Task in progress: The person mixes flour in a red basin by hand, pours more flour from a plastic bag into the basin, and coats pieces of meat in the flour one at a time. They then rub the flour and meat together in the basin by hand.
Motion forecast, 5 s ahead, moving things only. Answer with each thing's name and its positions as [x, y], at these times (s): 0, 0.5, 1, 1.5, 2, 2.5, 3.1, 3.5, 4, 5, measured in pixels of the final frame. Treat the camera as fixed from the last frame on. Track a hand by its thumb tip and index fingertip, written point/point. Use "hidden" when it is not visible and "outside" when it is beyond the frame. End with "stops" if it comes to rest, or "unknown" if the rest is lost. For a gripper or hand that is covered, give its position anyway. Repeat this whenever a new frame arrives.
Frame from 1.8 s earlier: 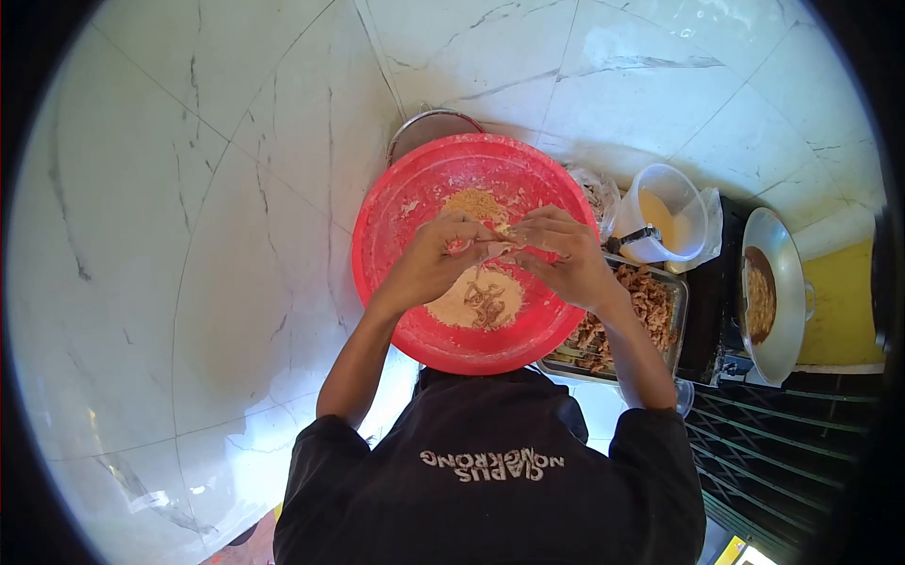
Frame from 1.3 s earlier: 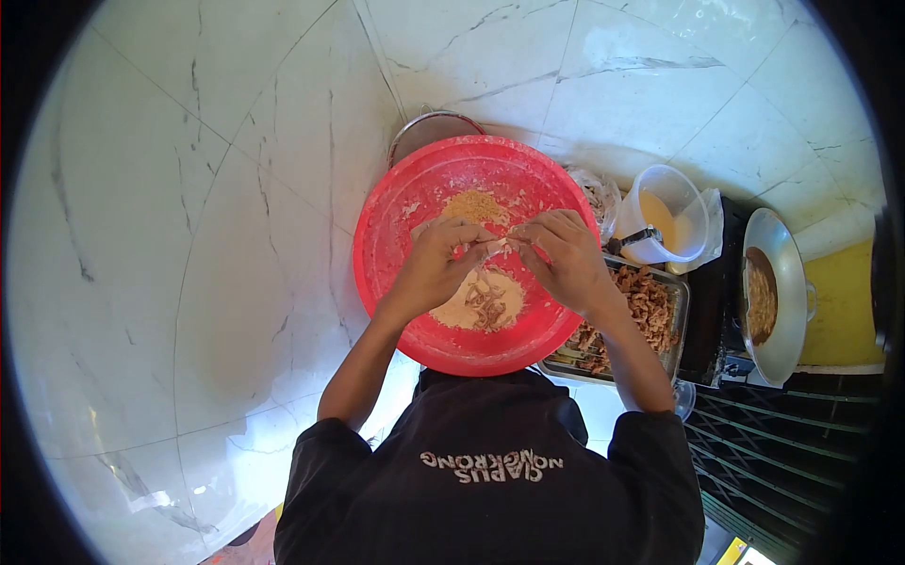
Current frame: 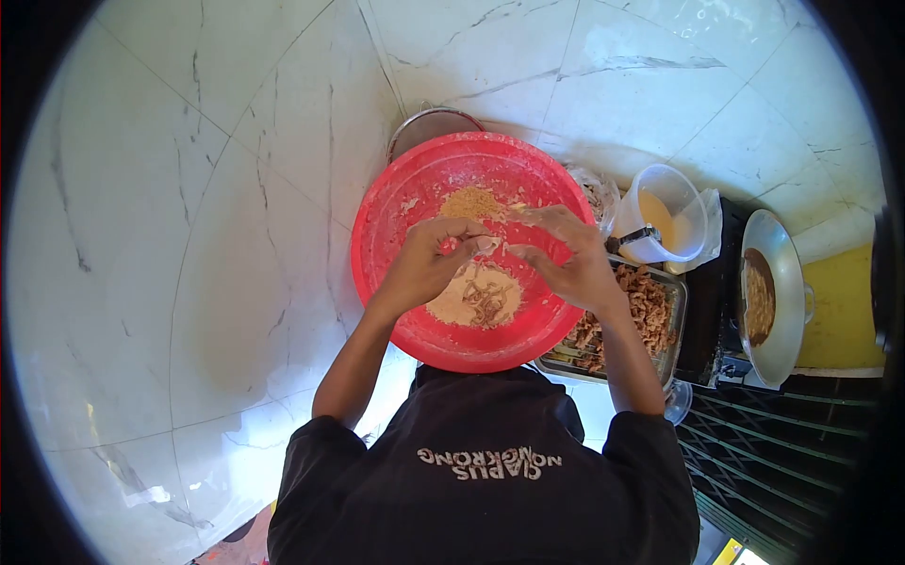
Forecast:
raw meat piece: [486, 246] [485, 251] [483, 257] [484, 252] [492, 248] [491, 256] [487, 264] [492, 263] [485, 261] [482, 268]
left hand: [482, 241]/[486, 239] [482, 251]/[482, 249] [479, 257]/[481, 254] [485, 254]/[493, 259] [484, 255]/[488, 250] [488, 259]/[487, 255] [482, 263]/[482, 264] [488, 263]/[492, 268] [483, 261]/[484, 261] [476, 270]/[474, 270]
right hand: [518, 251]/[519, 222] [514, 252]/[507, 242] [514, 260]/[512, 245] [509, 256]/[503, 242] [537, 247]/[533, 230] [513, 259]/[510, 248] [508, 272]/[503, 254] [509, 269]/[507, 259] [506, 270]/[504, 249] [504, 276]/[499, 263]

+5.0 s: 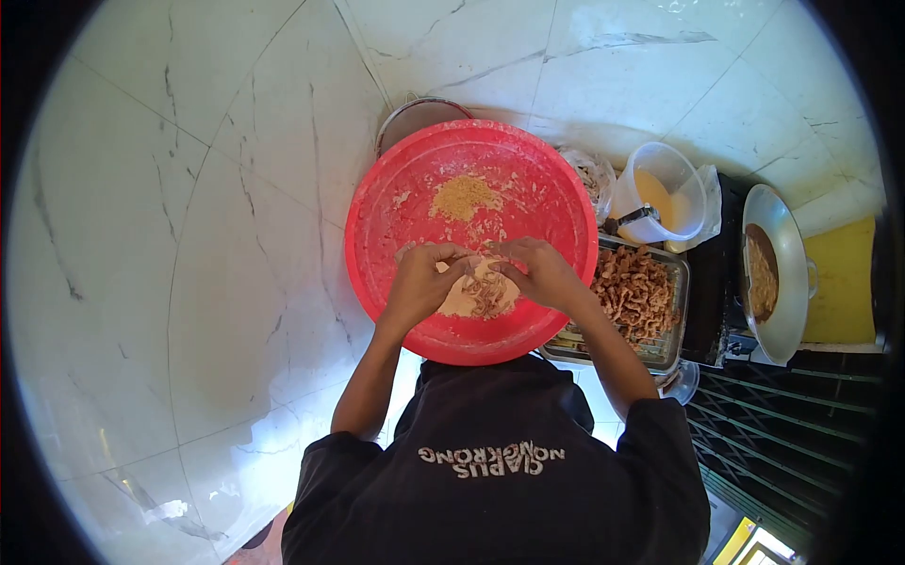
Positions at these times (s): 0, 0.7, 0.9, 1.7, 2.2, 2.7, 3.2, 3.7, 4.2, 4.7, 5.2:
left hand: [472, 262]/[470, 261] [482, 276]/[478, 247] [476, 275]/[475, 268] [475, 272]/[477, 265] [453, 249]/[455, 242] [448, 290]/[447, 275] [434, 275]/[438, 265] [444, 272]/[453, 274] [435, 266]/[453, 281] [436, 272]/[455, 286] [447, 276]/[463, 293]
right hand: [500, 266]/[495, 252] [503, 262]/[496, 253] [510, 261]/[506, 251] [503, 268]/[495, 259] [509, 270]/[498, 264] [500, 280]/[491, 278] [475, 271]/[478, 269] [488, 271]/[502, 272] [489, 275]/[498, 281] [486, 277]/[495, 281] [485, 279]/[495, 288]

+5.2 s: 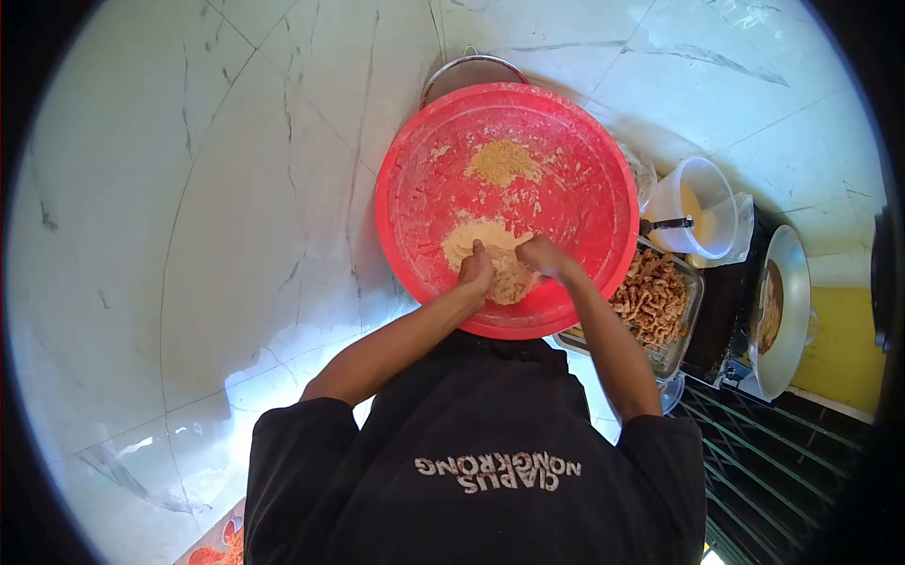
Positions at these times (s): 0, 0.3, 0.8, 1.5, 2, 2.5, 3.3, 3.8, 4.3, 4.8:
left hand: [473, 241]/[484, 261] [485, 239]/[496, 255] [484, 237]/[500, 255] [490, 245]/[499, 258] [491, 244]/[497, 262] [488, 247]/[493, 259] [471, 232]/[476, 256] [486, 236]/[500, 254] [478, 230]/[501, 253] [474, 232]/[493, 256]
right hand: [515, 252]/[521, 263] [503, 256]/[505, 265] [506, 255]/[506, 265] [512, 250]/[509, 256] [514, 247]/[513, 258] [517, 245]/[514, 256] [496, 285]/[501, 270] [505, 253]/[515, 262] stops

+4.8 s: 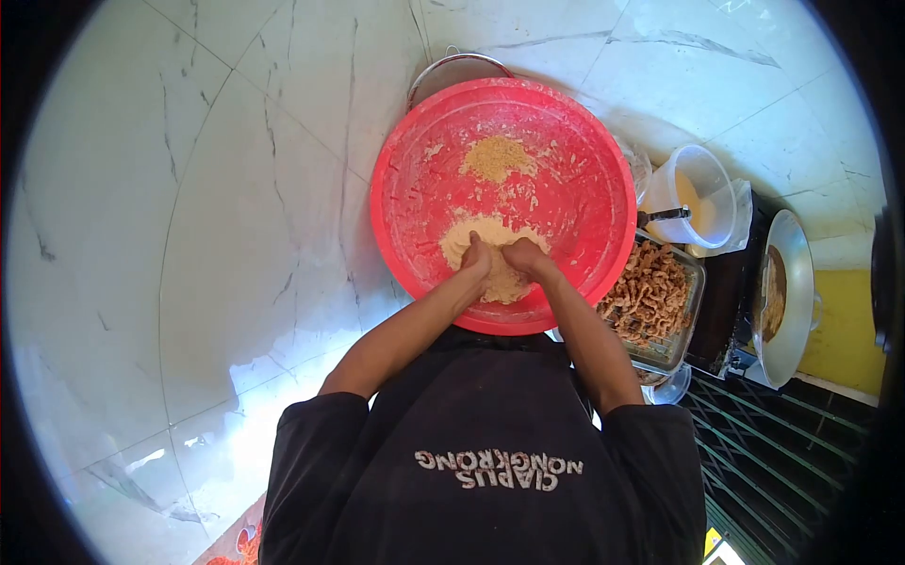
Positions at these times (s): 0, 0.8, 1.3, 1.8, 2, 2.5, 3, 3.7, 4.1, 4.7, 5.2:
left hand: [471, 230]/[491, 253] [470, 230]/[479, 255] [476, 230]/[483, 258] [478, 237]/[482, 256] [484, 237]/[494, 253] [486, 238]/[497, 255] [483, 238]/[497, 253] [481, 245]/[488, 259] [484, 239]/[494, 251] [475, 233]/[488, 247] [473, 231]/[494, 248]
right hand: [501, 247]/[509, 258] [513, 246]/[519, 254] [511, 233]/[522, 243] [514, 229]/[520, 243] [508, 244]/[517, 257] [505, 246]/[513, 257] [507, 243]/[514, 255] [513, 245]/[517, 255] [505, 247]/[508, 255] [510, 243]/[514, 256] [509, 236]/[510, 250]

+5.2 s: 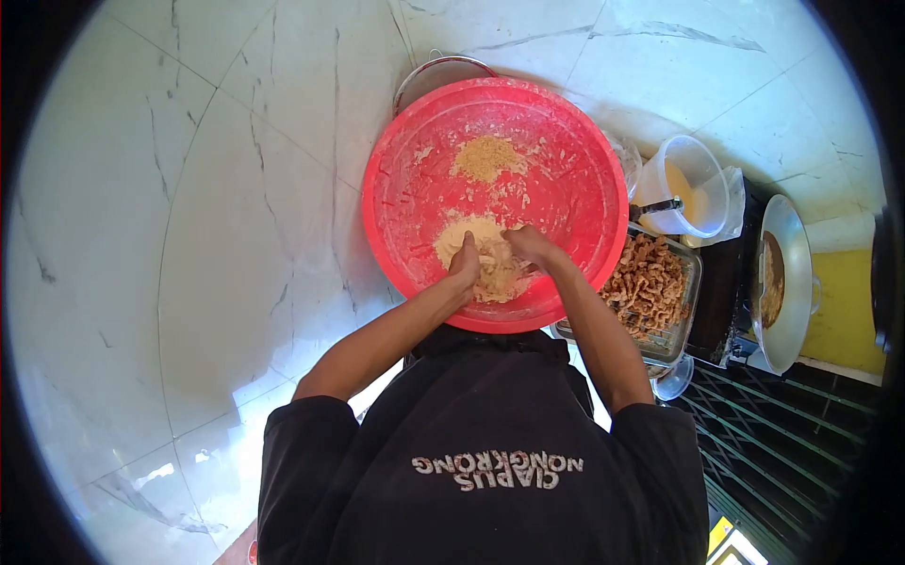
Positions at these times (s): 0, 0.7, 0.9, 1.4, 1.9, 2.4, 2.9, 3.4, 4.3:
left hand: [466, 232]/[487, 248] [461, 234]/[484, 246] [459, 234]/[491, 244] [431, 237]/[465, 236] [475, 233]/[491, 253] [482, 231]/[490, 253] [478, 230]/[497, 254] [481, 234]/[496, 253] [482, 230]/[502, 249]
right hand: [502, 235]/[504, 249] [502, 248]/[508, 256] [498, 250]/[504, 253] [472, 231]/[479, 218] [499, 249]/[501, 258] [506, 245]/[507, 252] [505, 245]/[508, 251] [503, 249]/[508, 256] [494, 250]/[499, 262]

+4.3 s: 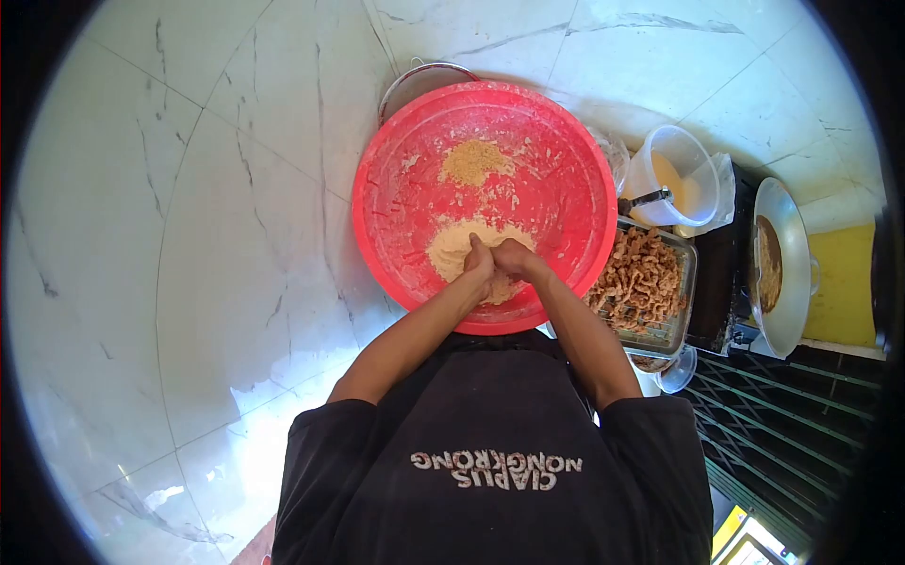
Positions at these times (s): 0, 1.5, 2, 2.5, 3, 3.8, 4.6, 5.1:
left hand: [472, 233]/[494, 251] [471, 239]/[501, 250] [452, 241]/[487, 249] [460, 242]/[487, 252] stops
right hand: [485, 253]/[492, 264] [493, 246]/[499, 256] [493, 249]/[503, 243] [497, 253]/[500, 258] [498, 243]/[502, 254] [496, 252]/[502, 263] [505, 236]/[512, 244] [510, 239]/[517, 248]

